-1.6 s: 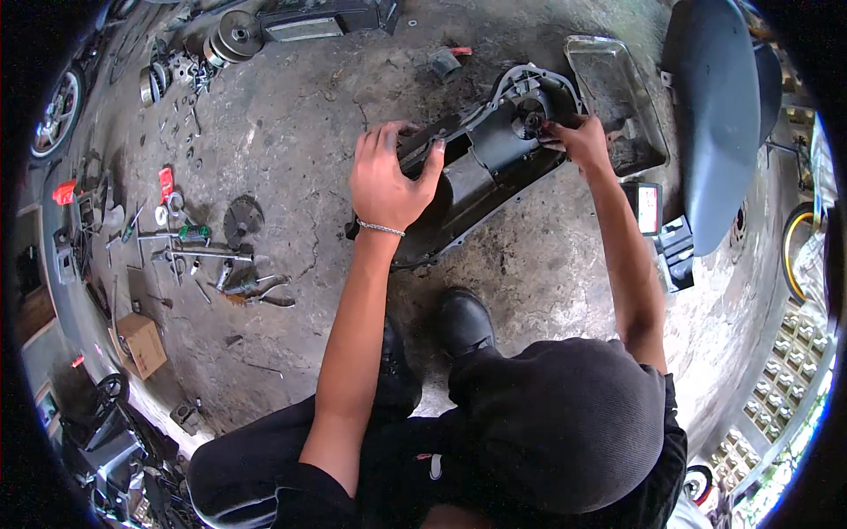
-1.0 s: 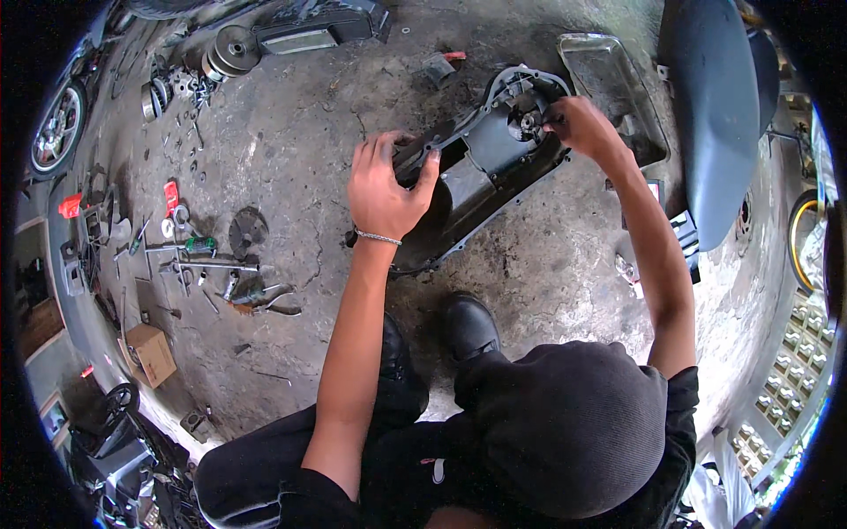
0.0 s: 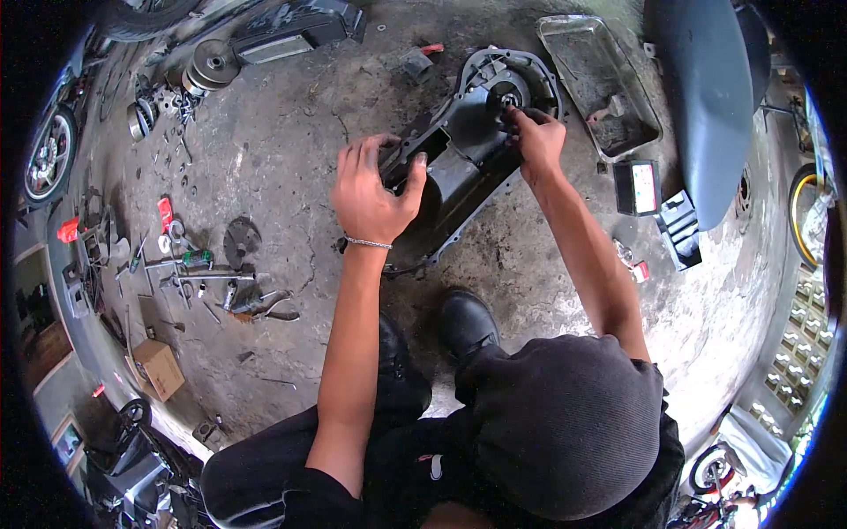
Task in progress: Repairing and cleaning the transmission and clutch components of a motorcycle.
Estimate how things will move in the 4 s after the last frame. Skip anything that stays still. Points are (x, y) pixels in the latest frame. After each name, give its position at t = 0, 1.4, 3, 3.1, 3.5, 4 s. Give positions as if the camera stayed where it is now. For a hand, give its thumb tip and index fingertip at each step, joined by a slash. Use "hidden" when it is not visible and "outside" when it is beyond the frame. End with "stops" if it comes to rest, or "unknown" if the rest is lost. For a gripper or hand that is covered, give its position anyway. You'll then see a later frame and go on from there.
small dark cleaning pad: (519, 120) (555, 113) (542, 96) (543, 111) (538, 98) (538, 100)
right hand: (514, 113)/(511, 117) (556, 127)/(549, 102) (534, 113)/(537, 108) (529, 118)/(534, 115) (524, 105)/(529, 106) (522, 107)/(529, 111)

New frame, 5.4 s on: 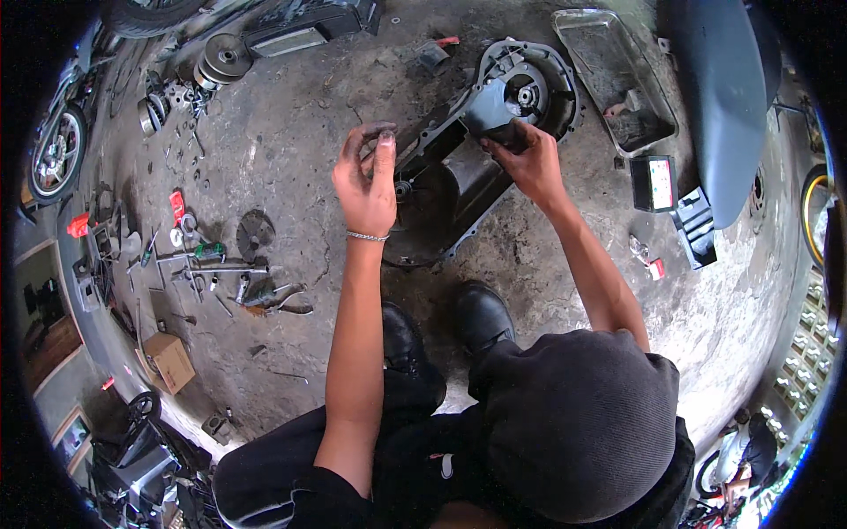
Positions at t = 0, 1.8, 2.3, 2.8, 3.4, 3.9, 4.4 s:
small dark cleaning pad: (506, 135) (490, 125) (527, 143) (517, 146) (520, 148) (505, 145) (531, 147)
right hand: (493, 148)/(499, 141) (485, 128)/(483, 116) (517, 148)/(523, 142) (508, 153)/(515, 150) (516, 163)/(512, 153) (500, 158)/(500, 154) (529, 162)/(528, 142)

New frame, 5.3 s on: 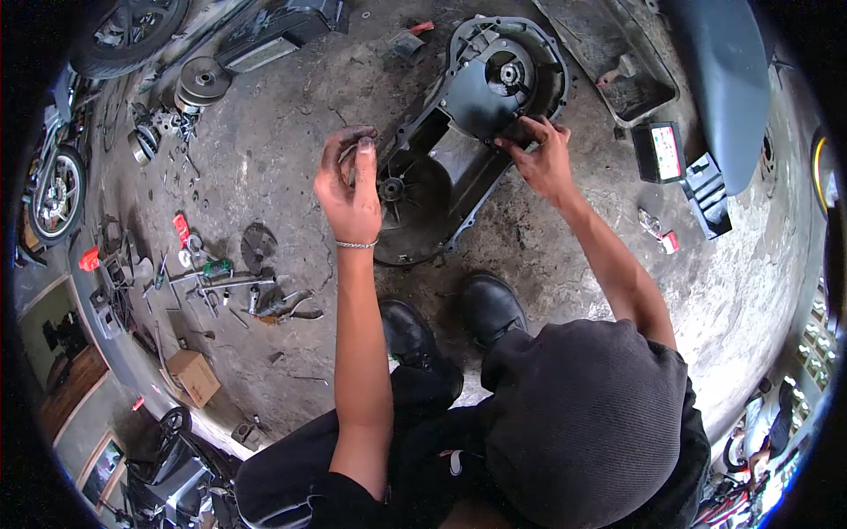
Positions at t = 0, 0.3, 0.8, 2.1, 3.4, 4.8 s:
black motorcycle CVT transmission cover: (454, 142) (456, 141) (456, 142) (461, 139) (436, 119) (440, 144)
small dark cleaning pad: (516, 132) (516, 132) (520, 130) (572, 132) (554, 118) (509, 150)
left hand: (367, 149)/(369, 136) (366, 148)/(369, 135) (368, 148)/(371, 135) (364, 150)/(369, 136) (356, 107)/(345, 93) (373, 109)/(366, 91)
right hand: (504, 147)/(513, 125) (501, 149)/(509, 127) (505, 147)/(513, 136) (543, 131)/(547, 130) (530, 126)/(538, 122) (508, 165)/(515, 160)

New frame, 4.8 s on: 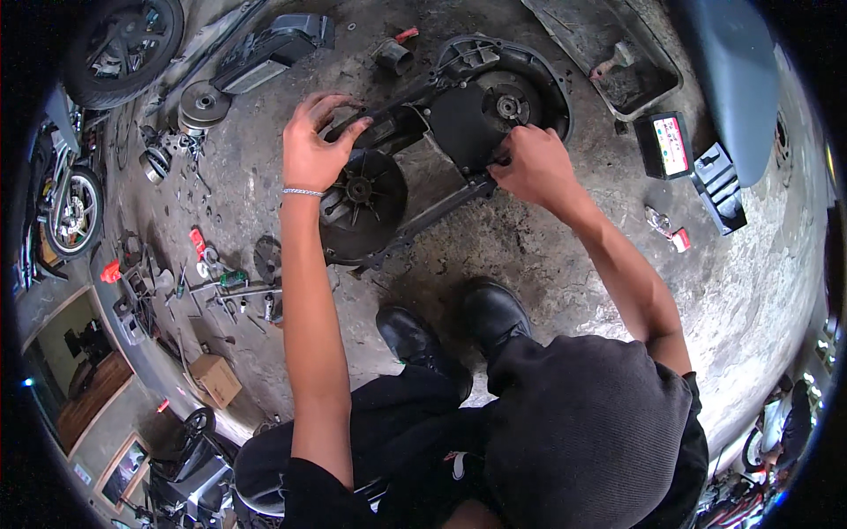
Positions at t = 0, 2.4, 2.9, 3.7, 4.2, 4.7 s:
black motorcycle CVT transmission cover: (430, 152) hidden hidden (435, 176) stops
small dark cleaning pad: (504, 152) (496, 175) (496, 167) (490, 176) (505, 171) (508, 173)
right hand: (504, 168)/(511, 162) (495, 192)/(497, 188) (499, 183)/(500, 180) (491, 195)/(498, 194) (500, 193)/(500, 185) (506, 189)/(503, 181)

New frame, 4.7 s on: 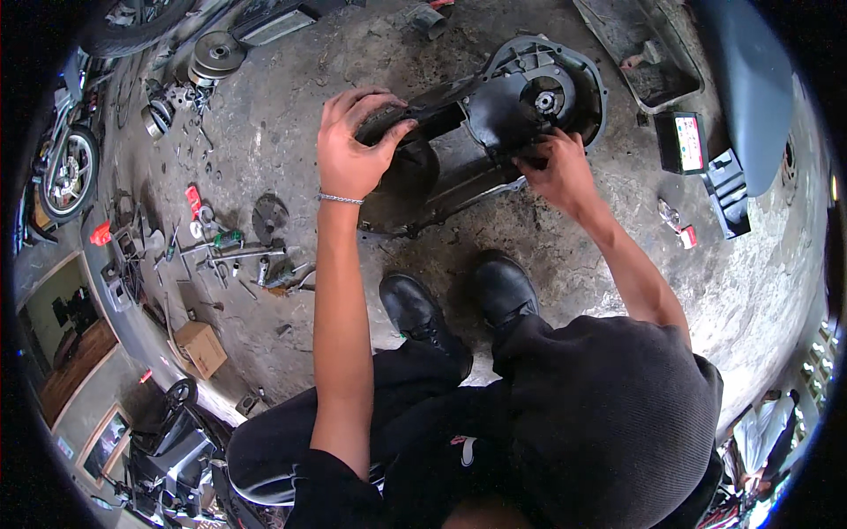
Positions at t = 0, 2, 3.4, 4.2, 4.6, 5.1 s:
small dark cleaning pad: (529, 151) (512, 141) (580, 135) (528, 138) (518, 147) (551, 149)
right hand: (526, 167)/(523, 159) (517, 159)/(518, 159) (560, 163)/(555, 150) (514, 167)/(513, 150) (509, 178)/(503, 162) (560, 145)/(547, 136)

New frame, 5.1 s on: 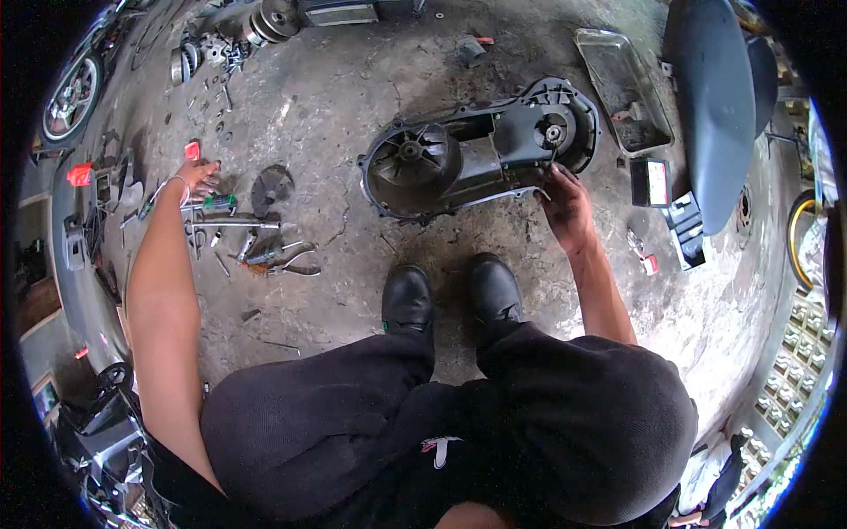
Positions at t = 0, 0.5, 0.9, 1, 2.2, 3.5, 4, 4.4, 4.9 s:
black motorcycle CVT transmission cover: (480, 151) (480, 151) (480, 151) (480, 151) (480, 151) (480, 151) (491, 157) (493, 162) (491, 165)
small dark cleaning pad: (549, 173) (567, 174) (536, 170) (537, 170) (647, 369) (604, 184) (598, 180) (598, 177) (594, 186)
left hand: (217, 163)/(216, 170) (222, 170)/(225, 178) (209, 193)/(212, 202) (209, 194)/(212, 202) (241, 152)/(240, 162) (351, 49)/(339, 47) (553, 71)/(530, 59) (556, 94)/(529, 66) (560, 98)/(533, 61)
right hand: (558, 170)/(547, 163) (549, 179)/(547, 173) (523, 177)/(529, 174) (522, 178)/(528, 174) (636, 342)/(642, 333) (588, 184)/(589, 184) stops

